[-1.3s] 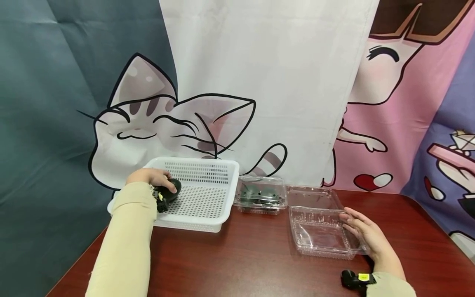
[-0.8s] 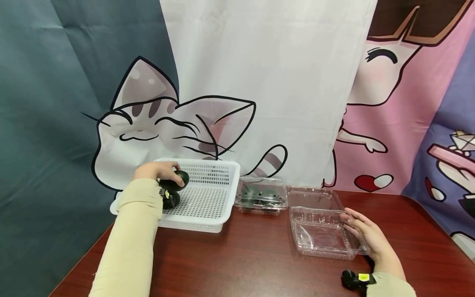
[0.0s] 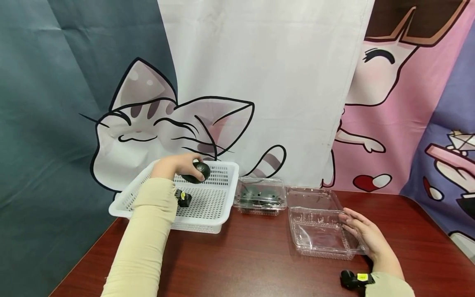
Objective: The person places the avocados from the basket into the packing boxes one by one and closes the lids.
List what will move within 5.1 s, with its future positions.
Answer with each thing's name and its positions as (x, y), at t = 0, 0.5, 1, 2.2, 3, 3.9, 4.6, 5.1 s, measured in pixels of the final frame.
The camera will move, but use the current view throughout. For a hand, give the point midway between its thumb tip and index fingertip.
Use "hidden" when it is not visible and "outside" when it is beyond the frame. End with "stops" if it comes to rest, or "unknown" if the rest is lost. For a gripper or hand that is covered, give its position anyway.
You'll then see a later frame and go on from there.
dark green avocado: (197, 172) (209, 171) (222, 175) (267, 183) (306, 209) (309, 231) stops
left hand: (202, 172) (215, 169) (229, 172) (279, 177) (318, 202) (321, 224) (317, 224) (314, 214)

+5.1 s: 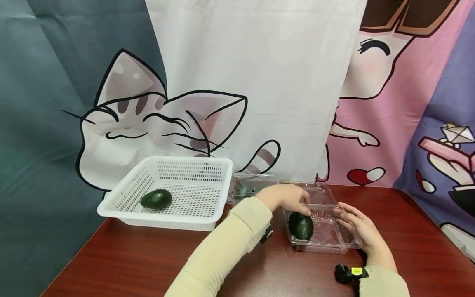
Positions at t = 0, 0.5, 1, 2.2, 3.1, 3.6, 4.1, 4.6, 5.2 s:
dark green avocado: (157, 199) (157, 199) (157, 199) (157, 199) (159, 198) (160, 198) (161, 198) (163, 190) (172, 167)
left hand: (309, 211) (244, 161) (179, 161) (158, 186) unknown

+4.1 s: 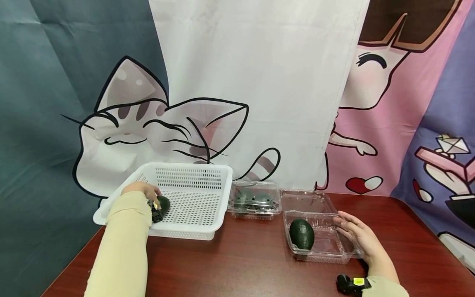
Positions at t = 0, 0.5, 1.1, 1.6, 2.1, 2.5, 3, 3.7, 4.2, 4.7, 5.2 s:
dark green avocado: (162, 205) (164, 197) (174, 174) (197, 163) (217, 163) (228, 165) (240, 165) (259, 168) (269, 172) (282, 175) (298, 179)
left hand: (157, 205) (161, 198) (174, 174) (200, 164) (219, 164) (229, 165) (242, 165) (261, 168) (272, 171) (285, 174) (300, 179)

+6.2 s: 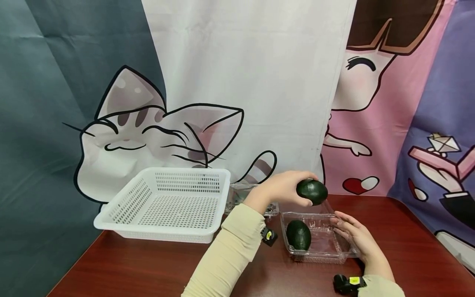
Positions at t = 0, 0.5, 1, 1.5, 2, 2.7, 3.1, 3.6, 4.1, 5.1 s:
dark green avocado: (312, 191) (318, 198) (325, 210) (331, 222) (332, 231) (334, 241) (333, 242) (332, 242) (328, 240) (328, 240)
left hand: (316, 194) (322, 200) (328, 214) (334, 226) (334, 234) (334, 245) (332, 247) (332, 247) (329, 243) (308, 192)

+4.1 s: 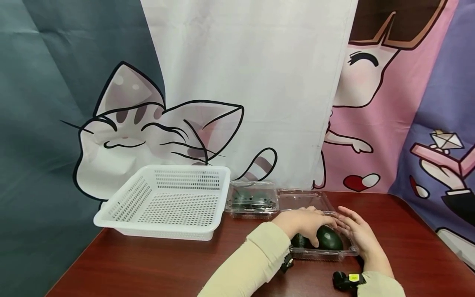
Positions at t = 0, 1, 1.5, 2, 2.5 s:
dark green avocado: (329, 238) (329, 238) (326, 236) (323, 228) (318, 214)
clear plastic clamshell box: (315, 229) (320, 227) (323, 232) (317, 221) (310, 210)
left hand: (329, 241) (308, 189) (318, 235) (316, 231) (311, 215)
right hand: (341, 212) (346, 212) (356, 212) (351, 213) (342, 222)

